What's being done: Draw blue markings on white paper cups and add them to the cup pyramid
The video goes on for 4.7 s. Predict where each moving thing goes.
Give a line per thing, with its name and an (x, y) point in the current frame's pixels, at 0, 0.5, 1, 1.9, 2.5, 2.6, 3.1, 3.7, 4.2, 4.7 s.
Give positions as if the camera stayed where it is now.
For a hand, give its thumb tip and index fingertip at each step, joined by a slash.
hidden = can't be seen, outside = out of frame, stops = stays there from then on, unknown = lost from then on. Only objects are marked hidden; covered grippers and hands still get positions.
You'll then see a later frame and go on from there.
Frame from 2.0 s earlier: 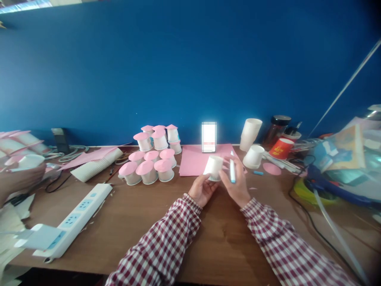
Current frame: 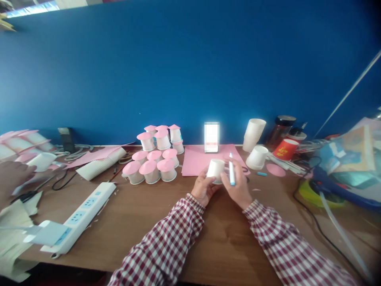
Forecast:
white and blue marker: (232, 172) (232, 172) (231, 172) (233, 172) (236, 178) (235, 178) (232, 178) stops
right hand: (223, 173)/(227, 159) (222, 173)/(227, 160) (222, 174)/(227, 160) (227, 169)/(227, 159) (226, 172)/(224, 168) (224, 173)/(223, 170) stops

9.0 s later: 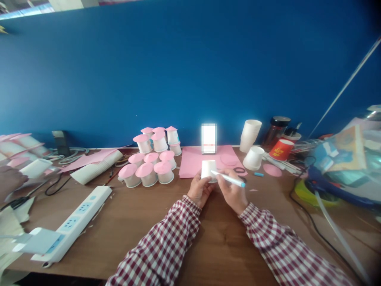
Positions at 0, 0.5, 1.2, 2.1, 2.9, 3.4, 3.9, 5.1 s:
right hand: (219, 175)/(219, 174) (222, 175)/(222, 173) (222, 175)/(221, 175) (225, 171)/(224, 160) (222, 175)/(220, 172) stops

